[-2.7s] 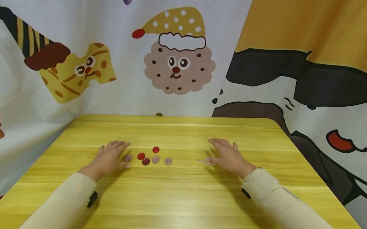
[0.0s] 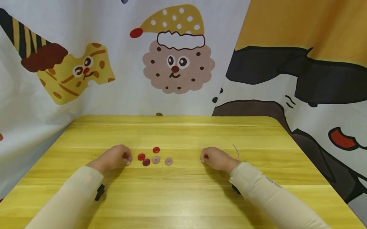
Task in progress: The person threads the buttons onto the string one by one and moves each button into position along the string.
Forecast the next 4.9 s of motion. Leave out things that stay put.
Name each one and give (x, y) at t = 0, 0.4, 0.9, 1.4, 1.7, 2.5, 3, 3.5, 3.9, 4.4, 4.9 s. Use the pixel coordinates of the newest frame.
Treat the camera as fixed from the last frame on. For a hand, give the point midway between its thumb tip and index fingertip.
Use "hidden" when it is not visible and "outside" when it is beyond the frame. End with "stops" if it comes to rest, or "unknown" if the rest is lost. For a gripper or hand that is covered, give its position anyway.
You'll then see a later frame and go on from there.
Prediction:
pale pink button: (129, 159) (129, 155) (134, 149) (141, 143) (144, 142) (156, 144) (165, 145) (171, 146) (176, 147) (180, 148) (186, 150)
thin pale pink string: (237, 156) (237, 155) (237, 155) (237, 155) (237, 154) (236, 154) (235, 152) (233, 151) (232, 150) (229, 152) (226, 153)
left hand: (130, 163) (131, 159) (136, 151) (142, 146) (146, 145) (158, 145) (167, 148) (175, 149) (180, 150) (184, 151) (190, 152)
right hand: (203, 162) (205, 159) (204, 157) (204, 155) (203, 155) (204, 150) (205, 151) (204, 149) (201, 151) (197, 153) (195, 154)

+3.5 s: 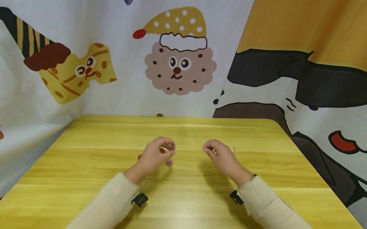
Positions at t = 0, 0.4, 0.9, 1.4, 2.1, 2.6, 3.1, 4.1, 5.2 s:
pale pink button: (173, 147) (177, 148) (181, 149) (188, 151) (190, 151) stops
thin pale pink string: (235, 153) (233, 152) (231, 154) (228, 155) (227, 155) (226, 155) (226, 154) (226, 155) (199, 166)
left hand: (176, 150) (181, 151) (185, 152) (191, 153) stops
right hand: (205, 151) (203, 152) (199, 154) (197, 155) stops

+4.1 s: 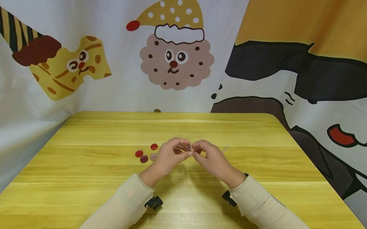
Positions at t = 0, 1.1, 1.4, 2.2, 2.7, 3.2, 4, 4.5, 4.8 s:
thin pale pink string: (224, 151) (197, 163) (197, 162) (197, 161) (196, 160) (196, 160) (192, 151) stops

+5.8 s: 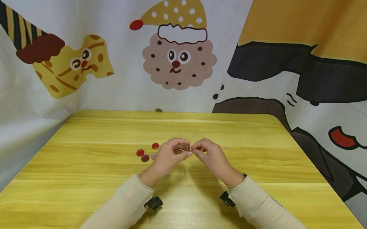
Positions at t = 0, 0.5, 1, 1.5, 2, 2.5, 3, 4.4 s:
pale pink button: (189, 148) (191, 149) (191, 149) (192, 149) (190, 149) (192, 149) (191, 156) (192, 159)
thin pale pink string: (194, 151) (194, 151) (194, 151) (195, 151) (194, 153) (196, 157) (193, 159) (191, 156)

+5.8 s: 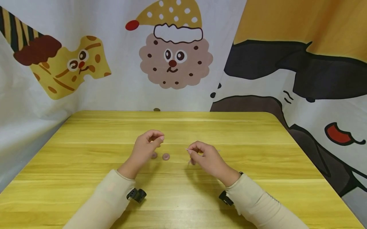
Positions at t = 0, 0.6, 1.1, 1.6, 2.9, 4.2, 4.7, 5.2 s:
left hand: (165, 137) (150, 135) (142, 138) (139, 141) (139, 151) stops

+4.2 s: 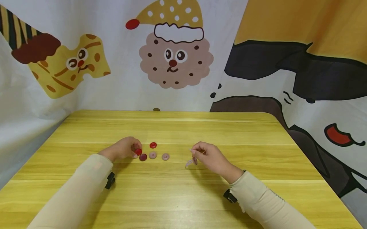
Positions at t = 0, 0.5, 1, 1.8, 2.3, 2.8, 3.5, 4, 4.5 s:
bright red button: (138, 151) (138, 152) (136, 150) (150, 139) (164, 139) (169, 140) (175, 144) (176, 145) (178, 146)
left hand: (139, 155) (139, 156) (139, 153) (152, 142) (166, 141) (172, 143) (178, 147) (179, 147) (181, 147)

